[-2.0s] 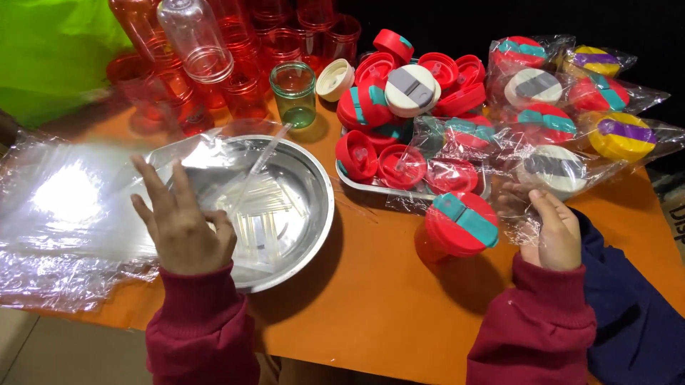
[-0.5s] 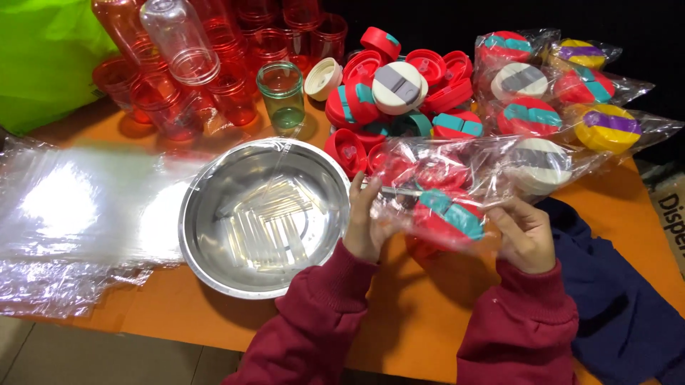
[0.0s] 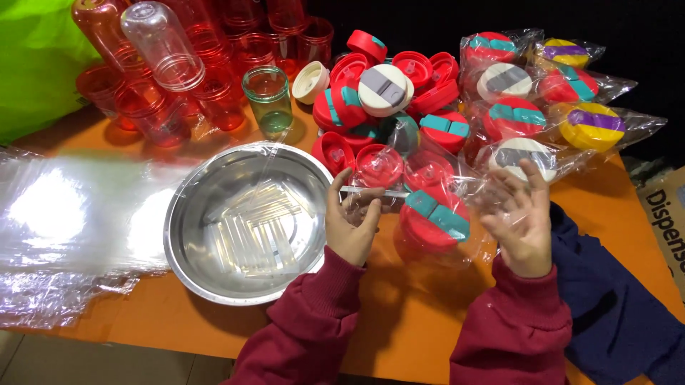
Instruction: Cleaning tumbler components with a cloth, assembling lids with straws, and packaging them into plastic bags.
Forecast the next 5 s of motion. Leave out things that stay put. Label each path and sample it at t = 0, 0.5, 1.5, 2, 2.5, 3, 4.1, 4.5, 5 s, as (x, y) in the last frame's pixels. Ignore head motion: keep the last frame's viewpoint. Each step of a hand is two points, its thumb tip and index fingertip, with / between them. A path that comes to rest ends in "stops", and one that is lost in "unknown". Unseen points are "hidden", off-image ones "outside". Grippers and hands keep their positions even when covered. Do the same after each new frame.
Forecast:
clear plastic bag: (444, 209) (426, 202) (432, 234) (425, 242) (407, 215) (416, 215) (386, 214) (387, 197) (381, 188)
left hand: (376, 204)/(347, 169) (398, 215)/(402, 206) (401, 235)/(419, 222) (334, 227)/(342, 216) (294, 171)/(282, 162) (347, 228)/(386, 180) (341, 234)/(347, 209) (426, 256)/(407, 238) (379, 230)/(380, 225)
right hand: (483, 218)/(527, 160) (399, 232)/(417, 201) (434, 212)/(427, 217) (537, 180)/(524, 191) (530, 197)/(518, 200) (511, 203)/(502, 207) (504, 208)/(509, 204) (481, 217)/(481, 210) (492, 236)/(485, 209)

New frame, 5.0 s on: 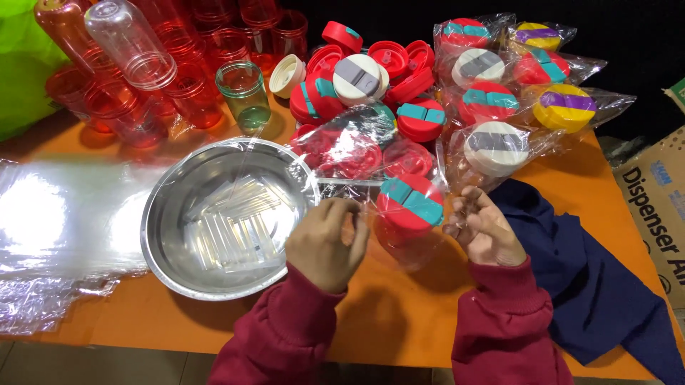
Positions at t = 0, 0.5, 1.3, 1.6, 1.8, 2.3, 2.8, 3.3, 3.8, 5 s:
red tumbler with red and teal lid: (408, 211) (404, 209) (522, 278) (454, 249) (435, 262) (432, 256) (445, 258) (436, 252) (443, 236) (427, 207)
clear plastic bag: (359, 176) (349, 177) (374, 181) (367, 175) (373, 174) (373, 183) (366, 200) (347, 142) (381, 168) (386, 171)
left hand: (356, 218)/(357, 213) (319, 196)/(320, 190) (385, 214)/(382, 220) (384, 219)/(384, 216) (380, 216)/(379, 210) (415, 266)/(422, 263) (414, 290)/(426, 296) (405, 258)/(369, 223) (395, 256)/(390, 224) (396, 263)/(391, 223)
right hand: (471, 219)/(464, 193) (389, 246)/(418, 167) (558, 334)/(568, 224) (436, 286)/(503, 242) (403, 292)/(479, 278) (413, 302)/(477, 257) (462, 299)/(484, 241) (452, 291)/(482, 239) (450, 275)/(485, 234) (426, 261)/(452, 227)

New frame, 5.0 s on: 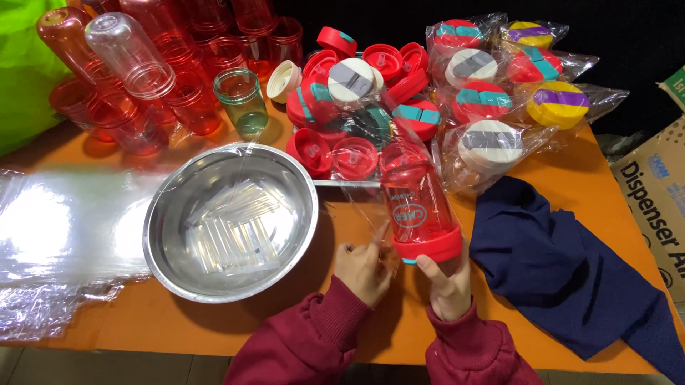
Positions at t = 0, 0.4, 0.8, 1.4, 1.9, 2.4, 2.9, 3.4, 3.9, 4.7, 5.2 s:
red tumbler with red and teal lid: (420, 205) (419, 205) (421, 200) (411, 209) (407, 209) (414, 214) (411, 212) (397, 216) (370, 199) (385, 212) (424, 216)
clear plastic bag: (380, 171) (387, 178) (388, 176) (380, 176) (399, 210) (406, 221) (418, 241) (405, 225) (419, 211) (432, 204) (454, 206)
left hand: (392, 262)/(386, 222) (396, 265)/(393, 230) (399, 273)/(399, 242) (414, 237)/(419, 238) (453, 294)/(455, 289) (373, 211)/(341, 196) (406, 235)/(409, 217) (379, 211)/(399, 215) (362, 209)/(389, 200) (396, 213)/(417, 219) (401, 241)/(370, 168)
right hand: (420, 259)/(446, 225) (401, 259)/(462, 229) (398, 248)/(471, 213) (400, 249)/(457, 234) (417, 263)/(432, 237) (389, 256)/(445, 241) (390, 255)/(452, 243) (394, 257)/(433, 221) (523, 260)/(521, 245) (402, 222)/(423, 187) (428, 249)/(447, 179)

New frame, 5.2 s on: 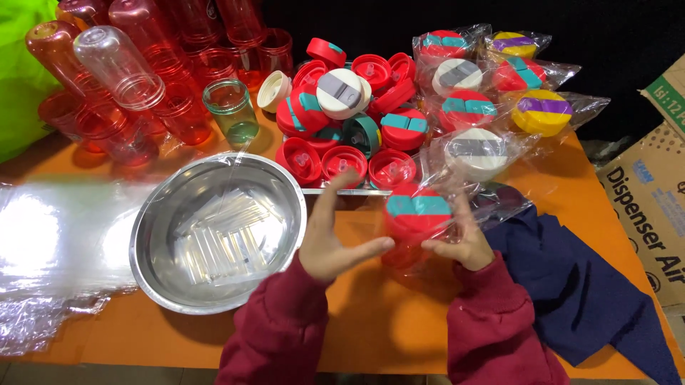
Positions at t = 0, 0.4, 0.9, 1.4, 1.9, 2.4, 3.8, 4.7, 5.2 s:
red tumbler with red and teal lid: (415, 222) (396, 228) (393, 218) (364, 206) (363, 203) (362, 206) (394, 217) (393, 220) (397, 222)
clear plastic bag: (444, 212) (431, 218) (400, 199) (352, 182) (351, 182) (351, 182) (402, 201) (401, 207) (408, 214)
left hand: (391, 247)/(359, 176) (399, 258)/(380, 180) (403, 254)/(362, 174) (356, 207)/(352, 188) (359, 201)/(349, 190) (337, 195)/(345, 179) (404, 253)/(384, 188) (345, 200)/(349, 198) (361, 206)/(358, 198)
right hand: (419, 255)/(437, 186) (417, 258)/(421, 194) (426, 212)/(422, 196) (426, 236)/(417, 199) (441, 205)/(439, 200) (417, 228)/(415, 226) (436, 220)/(431, 197) (465, 207)/(462, 202) (468, 210)/(471, 198)

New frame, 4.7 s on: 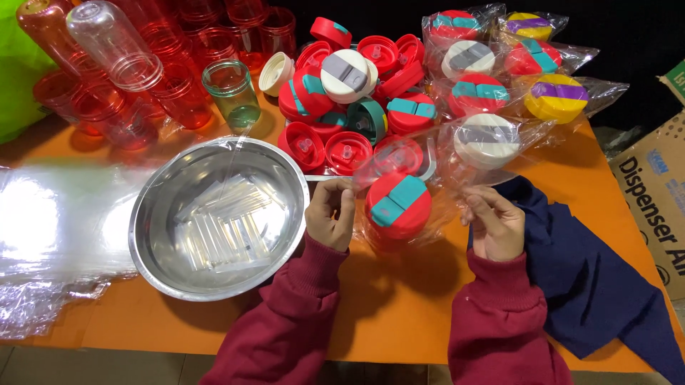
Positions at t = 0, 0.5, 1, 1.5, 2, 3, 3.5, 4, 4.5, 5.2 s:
clear plastic bag: (405, 198) (412, 205) (408, 209) (411, 210) (408, 223) (413, 224) (408, 223) (408, 229) (405, 214) (404, 213)
left hand: (347, 190)/(351, 188) (363, 197)/(361, 189) (350, 203)/(363, 194) (349, 201)/(357, 196) (344, 190)/(343, 201) (354, 207)/(351, 194) (350, 228)/(348, 225) (345, 229)/(346, 229) (354, 242)/(352, 224) (348, 233)/(351, 225)
right hand: (470, 198)/(468, 193) (473, 202)/(476, 190) (483, 208)/(486, 208) (493, 203)/(490, 205) (501, 228)/(494, 187) (495, 216)/(472, 208) (461, 256)/(479, 177) (457, 259)/(464, 185) (453, 261)/(457, 193) (446, 248)/(444, 239)

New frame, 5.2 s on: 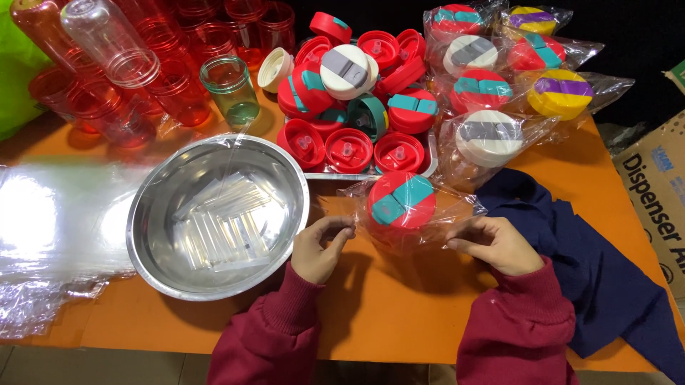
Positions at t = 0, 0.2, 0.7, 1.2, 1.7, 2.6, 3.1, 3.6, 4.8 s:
left hand: (350, 231)/(353, 223) (348, 227)/(350, 221) (355, 212)/(353, 213) (359, 209)/(358, 208) (355, 202)/(356, 200) (357, 207)/(360, 213) (353, 213)/(357, 199) (361, 219)/(365, 196) (361, 213)/(366, 212)
right hand: (448, 247)/(446, 238) (448, 244)/(447, 235) (447, 226)/(445, 220) (445, 233)/(441, 221) (442, 224)/(452, 199) (445, 224)/(449, 221) (465, 213)/(464, 202) (439, 228)/(439, 230) (443, 220)/(443, 222)

